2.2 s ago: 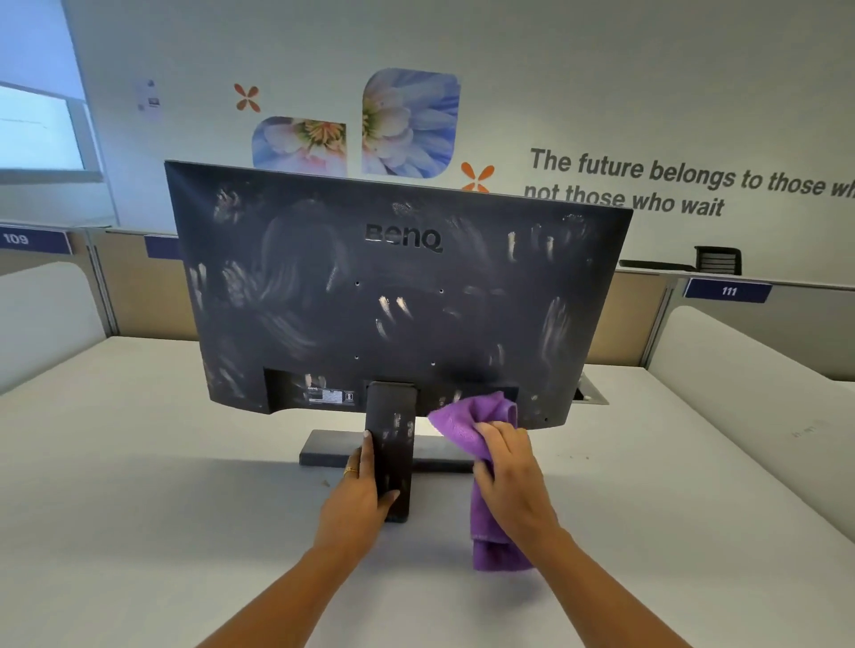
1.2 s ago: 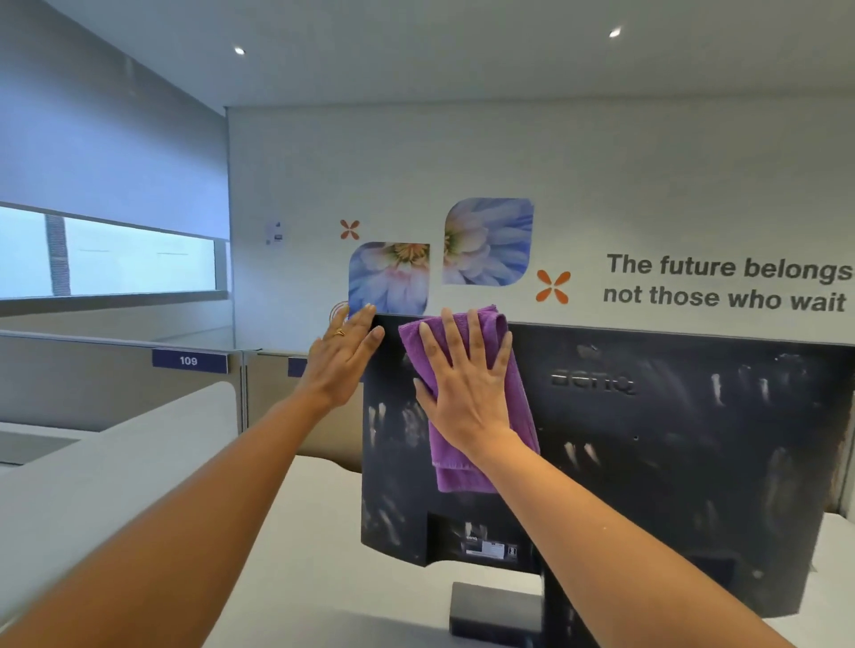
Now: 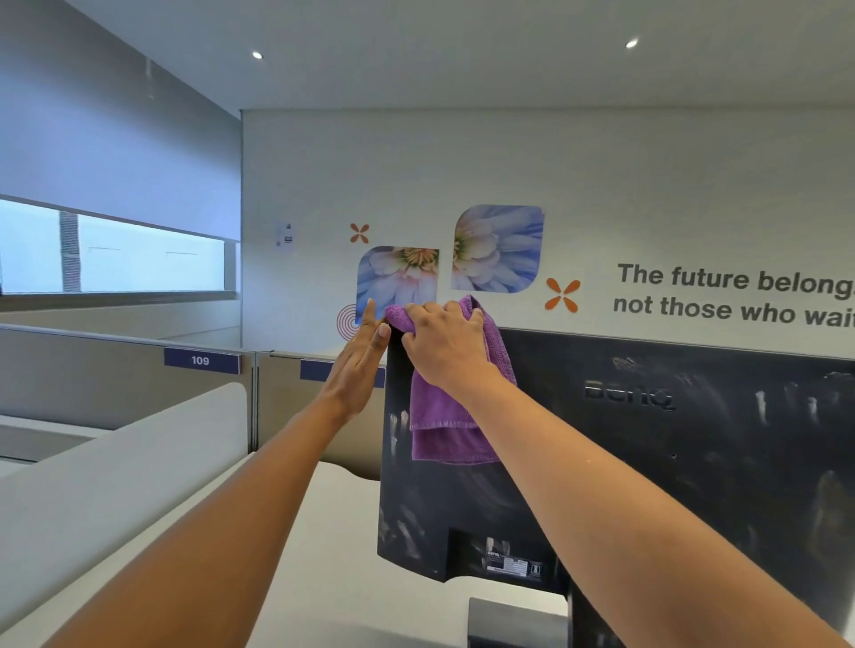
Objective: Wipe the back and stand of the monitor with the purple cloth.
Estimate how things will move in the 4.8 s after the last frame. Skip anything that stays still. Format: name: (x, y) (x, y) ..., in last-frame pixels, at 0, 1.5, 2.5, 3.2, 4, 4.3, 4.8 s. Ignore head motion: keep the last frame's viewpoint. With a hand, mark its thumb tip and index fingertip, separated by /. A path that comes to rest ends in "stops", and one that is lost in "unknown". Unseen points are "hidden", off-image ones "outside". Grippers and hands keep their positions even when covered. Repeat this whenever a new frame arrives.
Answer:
purple cloth: (452, 381) (830, 467) (812, 457) (788, 447) (740, 449) (712, 464) (679, 453)
left hand: (392, 325)/(376, 294) (623, 380)/(565, 322) (621, 386)/(563, 321) (629, 387)/(564, 322) (613, 381)/(564, 322) (616, 380)/(568, 322) (594, 370)/(563, 323)
right hand: (407, 324)/(409, 300) (841, 400)/outside (734, 423)/(734, 374) (715, 408)/(713, 358) (681, 413)/(657, 373) (652, 445)/(641, 396) (629, 416)/(626, 365)

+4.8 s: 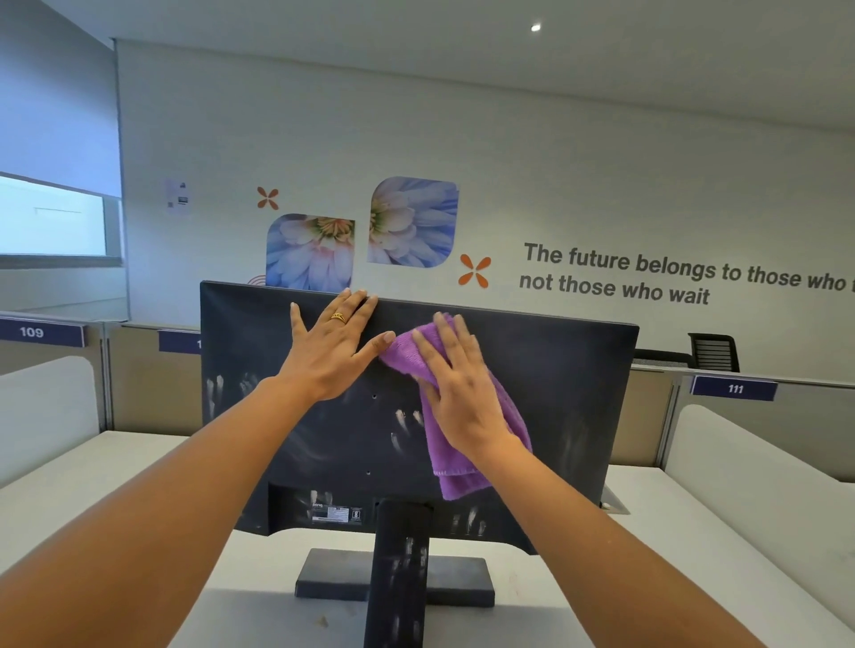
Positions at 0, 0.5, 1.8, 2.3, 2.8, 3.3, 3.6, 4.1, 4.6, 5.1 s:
purple cloth: (457, 401) (499, 381) (331, 380) (300, 371) (279, 394) (276, 402) (318, 408) (321, 423) (383, 397) (346, 433)
left hand: (388, 330)/(373, 288) (379, 327)/(370, 285) (203, 296)/(204, 273) (158, 280)/(209, 267) (146, 276)/(208, 266) (146, 286)/(209, 269) (193, 290)/(210, 270) (216, 309)/(210, 269) (221, 309)/(210, 269) (254, 309)/(227, 267)
right hand: (421, 371)/(420, 326) (473, 342)/(474, 299) (286, 358)/(274, 320) (254, 366)/(226, 336) (224, 389)/(197, 371) (216, 411)/(192, 391) (285, 411)/(247, 378) (280, 438)/(240, 408) (360, 366)/(362, 326) (314, 445)/(274, 401)

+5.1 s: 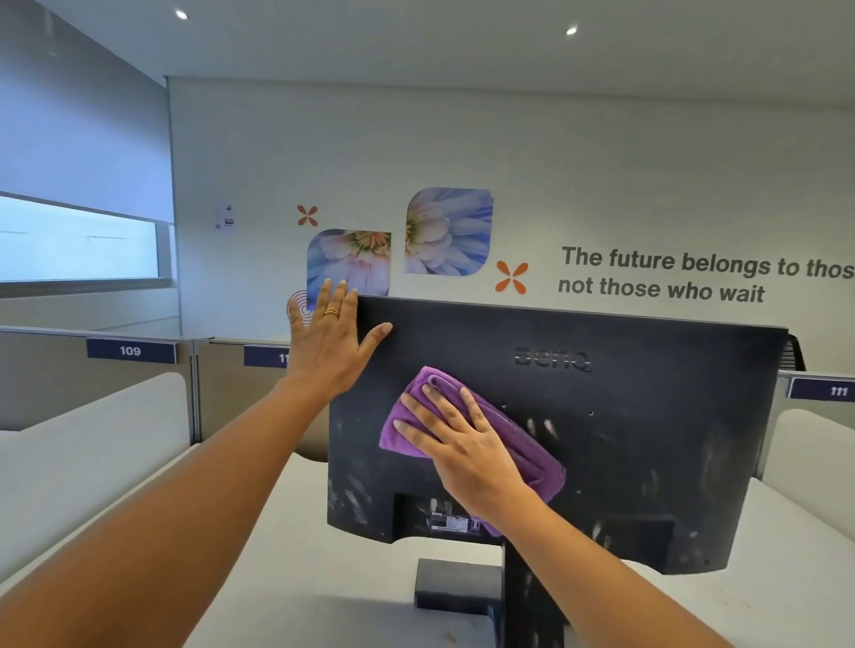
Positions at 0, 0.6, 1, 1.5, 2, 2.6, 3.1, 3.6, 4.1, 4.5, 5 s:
purple cloth: (473, 444) (601, 443) (618, 440) (623, 460) (726, 475) (742, 410) (705, 563) (737, 427) (716, 466) (714, 408) (676, 467)
left hand: (383, 322)/(350, 281) (433, 329)/(406, 288) (436, 329)/(406, 290) (568, 352)/(530, 295) (596, 364)/(553, 301) (620, 375)/(555, 302) (619, 378)/(553, 304) (620, 377)/(552, 304) (623, 379)/(557, 303) (629, 379)/(555, 302) (635, 374)/(556, 303)
right hand: (438, 455)/(402, 412) (573, 432)/(575, 376) (607, 405)/(639, 368) (581, 463)/(576, 404) (731, 439)/(764, 405) (746, 361)/(767, 328) (699, 526)/(723, 496) (708, 393)/(727, 354) (664, 459)/(676, 412) (673, 388)/(665, 345) (636, 493)/(615, 446)

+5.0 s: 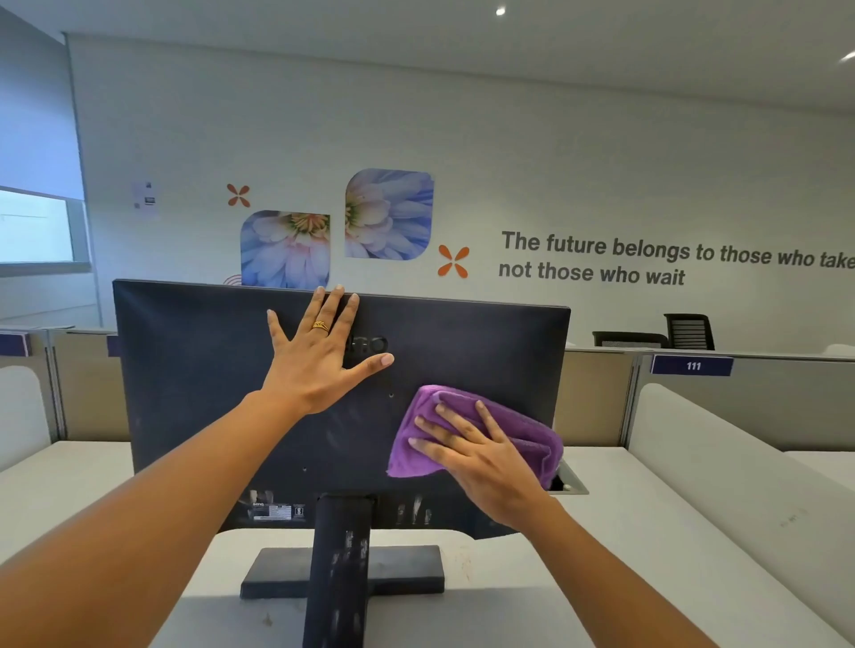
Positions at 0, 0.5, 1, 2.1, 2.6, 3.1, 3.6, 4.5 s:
purple cloth: (476, 444) (477, 415) (496, 433) (364, 442) (285, 397) (241, 420) (221, 469) (214, 493)
left hand: (388, 357)/(355, 287) (386, 351)/(354, 287) (384, 348)/(353, 288) (183, 317)/(167, 271) (131, 315)/(117, 268) (116, 308)/(119, 266) (105, 302)/(118, 269) (103, 303)/(117, 272)
right hand: (444, 470)/(415, 426) (445, 388)/(450, 345) (463, 433)/(460, 381) (358, 449)/(316, 386) (257, 386)/(249, 326) (228, 417)/(170, 380) (185, 485)/(141, 453) (179, 505)/(135, 474)

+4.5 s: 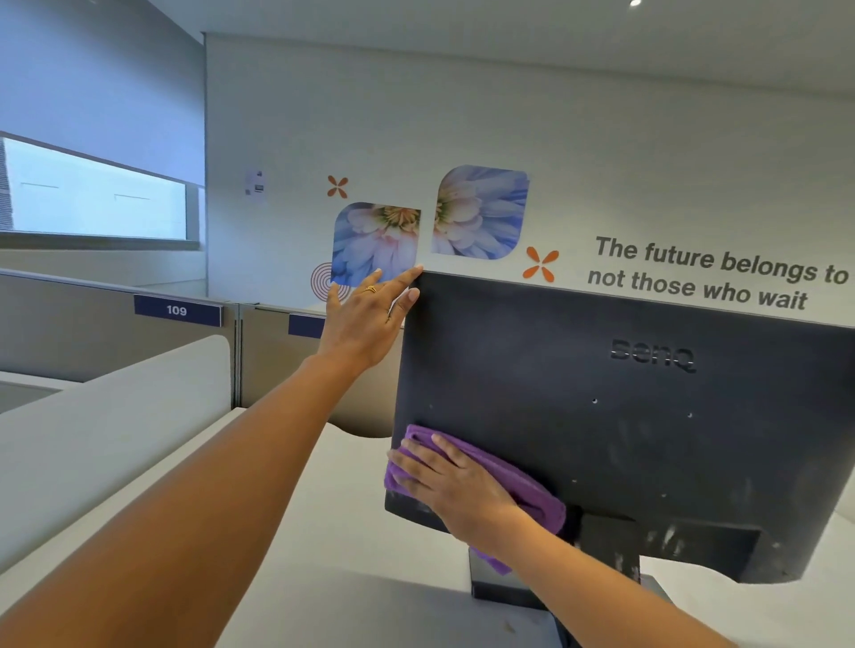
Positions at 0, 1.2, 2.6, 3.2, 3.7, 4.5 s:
purple cloth: (474, 490) (510, 473) (570, 447) (672, 467) (672, 474) (812, 473)
left hand: (412, 291)/(413, 260) (414, 294)/(412, 258) (456, 318)/(430, 267) (570, 340)/(539, 276) (571, 334)/(536, 274) (669, 333)/(628, 276)
right hand: (438, 497)/(399, 460) (485, 482)/(442, 443) (534, 457)/(524, 408) (659, 468)/(650, 423) (610, 466)/(644, 412) (779, 445)/(800, 401)

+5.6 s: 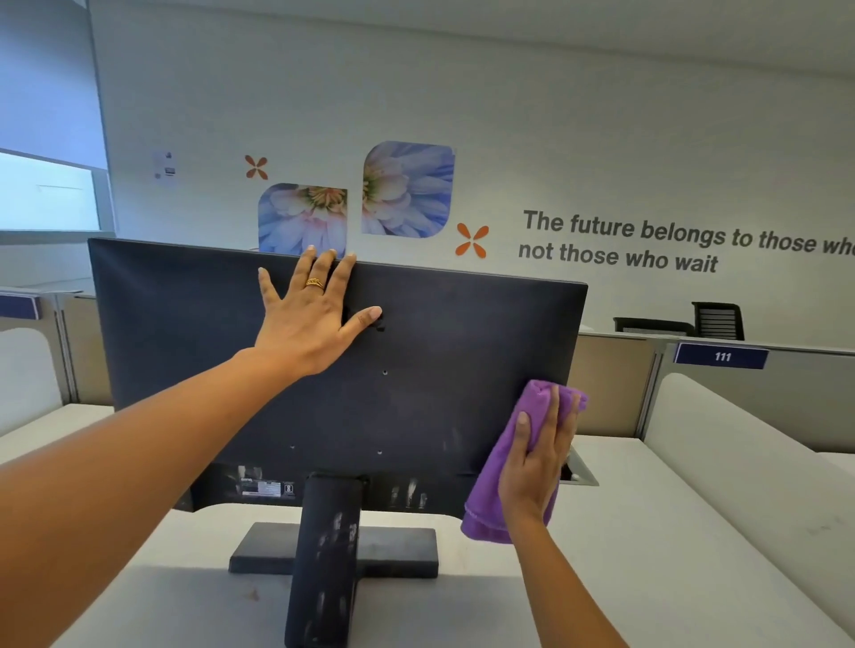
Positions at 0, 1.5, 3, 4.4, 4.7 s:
purple cloth: (524, 461) (474, 478) (503, 435) (245, 404) (227, 451)
left hand: (375, 302)/(348, 245) (370, 311)/(347, 247) (355, 301)/(343, 245) (113, 277)/(105, 226) (107, 276)/(106, 227)
right hand: (527, 408)/(553, 385) (432, 499)/(402, 455) (477, 385)/(498, 351) (218, 415)/(166, 368) (199, 454)/(145, 423)

